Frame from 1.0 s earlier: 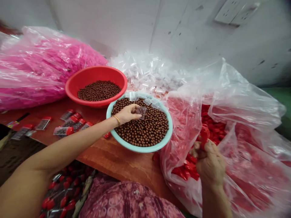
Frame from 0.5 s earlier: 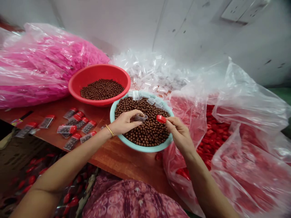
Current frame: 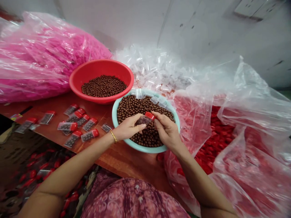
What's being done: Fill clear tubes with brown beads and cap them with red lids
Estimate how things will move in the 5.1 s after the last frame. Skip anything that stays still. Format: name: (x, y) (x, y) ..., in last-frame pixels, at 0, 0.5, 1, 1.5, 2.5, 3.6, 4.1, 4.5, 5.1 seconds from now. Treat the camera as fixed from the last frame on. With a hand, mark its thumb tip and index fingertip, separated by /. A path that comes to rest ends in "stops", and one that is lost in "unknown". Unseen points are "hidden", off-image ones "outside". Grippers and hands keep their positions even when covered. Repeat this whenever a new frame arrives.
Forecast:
clear plastic tube: (143, 121) (137, 121) (138, 125) (140, 132) hidden hidden hidden (85, 122) (85, 122)
red lid: (150, 116) (144, 118) (145, 124) (145, 131) hidden hidden hidden (90, 118) (90, 118)
clear plastic tube: hidden hidden hidden hidden hidden hidden (149, 111) (146, 112) (144, 121)
red lid: hidden hidden hidden hidden hidden (204, 144) (235, 154) (219, 136) (150, 115)
left hand: (146, 126)/(147, 124) (144, 128)/(142, 124) (141, 132)/(139, 131) (141, 137)/(141, 132) (105, 114)/(102, 107) (133, 105)/(129, 107) (149, 116)/(151, 112) (152, 119)/(148, 113) (147, 128)/(148, 123)
right hand: (155, 120)/(150, 112) (149, 126)/(142, 113) (151, 125)/(143, 117) (140, 116)/(130, 108) (197, 142)/(198, 138) (208, 149)/(203, 146) (238, 156)/(236, 158) (229, 128)/(219, 130) (153, 118)/(146, 109)

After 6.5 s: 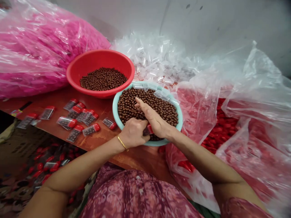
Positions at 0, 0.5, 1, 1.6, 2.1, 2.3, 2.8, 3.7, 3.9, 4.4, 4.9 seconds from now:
clear plastic tube: (146, 130) hidden hidden hidden hidden hidden hidden hidden hidden (78, 130) (78, 130)
red lid: (151, 129) hidden hidden hidden hidden hidden hidden hidden hidden (78, 122) (78, 122)
clear plastic tube: hidden hidden hidden hidden (158, 99) (145, 103) (137, 111) (153, 108) (155, 103) (155, 117) (150, 118)
red lid: hidden hidden hidden hidden hidden hidden hidden (208, 140) (210, 138) (217, 132) (154, 112)
clear plastic tube: hidden hidden hidden hidden (152, 103) (148, 106) (144, 107) (142, 101) stops
right hand: (147, 111)/(134, 99) (234, 116)/(224, 109) (197, 141)/(195, 137) (198, 139)/(199, 137) (198, 139)/(198, 137) (198, 139)/(198, 138) (198, 139)/(197, 138) (203, 140)/(202, 138) (218, 141)/(212, 141) (210, 126)/(200, 121) (158, 118)/(150, 109)

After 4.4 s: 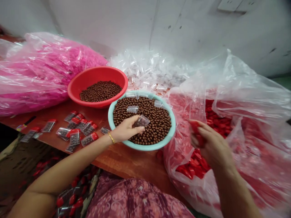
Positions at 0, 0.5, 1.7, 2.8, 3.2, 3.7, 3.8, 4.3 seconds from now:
clear plastic tube: (142, 122) (140, 123) (140, 138) hidden hidden hidden hidden (88, 132)
red lid: (196, 130) (144, 117) (145, 136) hidden hidden hidden hidden (96, 130)
clear plastic tube: (132, 110) (132, 110) (132, 110) (135, 109) (133, 113) (144, 114) (144, 109) (140, 120)
red lid: hidden hidden hidden hidden (217, 147) (234, 150) (245, 148) (156, 109)
red lid: hidden hidden hidden hidden hidden (224, 161) (231, 159) (174, 113)
left hand: (146, 129)/(145, 123) (143, 129)/(142, 127) (141, 142)/(139, 141) (128, 113)/(131, 108) (131, 111)/(128, 114) (144, 119)/(145, 119) (146, 116)/(147, 112) (146, 125)/(143, 122)
right hand: (195, 126)/(188, 123) (147, 122)/(140, 115) (131, 113)/(122, 107) (196, 139)/(199, 140) (207, 142)/(212, 145) (223, 144)/(226, 149) (227, 140)/(230, 144) (161, 109)/(166, 111)

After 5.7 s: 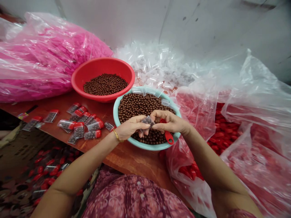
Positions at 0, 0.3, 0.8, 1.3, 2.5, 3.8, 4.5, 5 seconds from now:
clear plastic tube: (148, 121) (147, 119) (143, 116) (145, 121) (146, 126) (145, 130) (148, 135) (126, 127)
red lid: (163, 122) (164, 112) (152, 112) (153, 114) (151, 122) (149, 127) (151, 133) (130, 121)
red lid: (169, 137) (168, 128) hidden hidden hidden hidden hidden hidden
left hand: (152, 125)/(149, 126) (152, 122)/(150, 123) (150, 121)/(149, 119) (151, 125)/(150, 121) (149, 131)/(146, 132) (148, 134)/(146, 134) (152, 140)/(148, 138) (135, 126)/(131, 126)
right hand: (152, 128)/(153, 124) (153, 118)/(152, 111) (156, 106)/(156, 109) (156, 118)/(149, 111) (158, 126)/(150, 119) (155, 132)/(147, 124) (153, 110)/(136, 106) (206, 108)/(173, 100)

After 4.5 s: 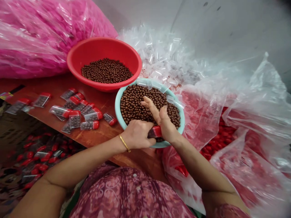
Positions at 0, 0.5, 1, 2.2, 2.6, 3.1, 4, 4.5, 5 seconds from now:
clear plastic tube: (151, 133) (124, 120) hidden hidden hidden hidden (75, 126) stops
red lid: (157, 131) (128, 114) hidden hidden hidden hidden (78, 118) stops
clear plastic tube: (171, 99) (171, 99) (171, 99) (147, 102) (145, 94) (154, 105) (152, 112) (148, 110) (147, 113)
red lid: hidden hidden hidden hidden hidden (200, 149) (176, 119) (163, 105) (163, 106)
left hand: (154, 138)/(150, 135) (139, 122)/(134, 121) unknown
right hand: (163, 107)/(141, 99) (228, 111)/(187, 98) (194, 149)/(195, 150) (196, 147)/(195, 147) (196, 148)/(194, 147) (199, 150)/(199, 148) (170, 120)/(172, 121) (157, 108)/(163, 113) unknown

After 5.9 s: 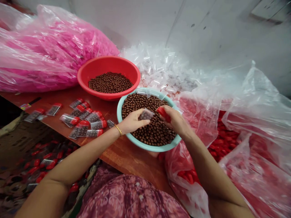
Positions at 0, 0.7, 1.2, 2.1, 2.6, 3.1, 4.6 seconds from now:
clear plastic tube: (147, 115) (144, 119) (144, 121) (146, 125) (145, 123) (105, 111) hidden
red lid: (163, 112) (149, 113) (148, 115) (153, 123) (152, 119) (110, 111) hidden
clear plastic tube: (177, 110) (177, 110) (177, 110) (177, 110) hidden hidden (149, 112)
left hand: (150, 122)/(152, 117) (147, 125)/(146, 123) (144, 127)/(140, 125) (146, 131)/(144, 130) (147, 127)/(145, 124) (109, 115)/(111, 115) (147, 117)/(152, 117)
right hand: (162, 107)/(159, 115) (151, 116)/(144, 109) (150, 119)/(144, 110) (158, 98)/(139, 96) (186, 98)/(153, 92) (196, 156)/(197, 155) (198, 154)/(196, 151)

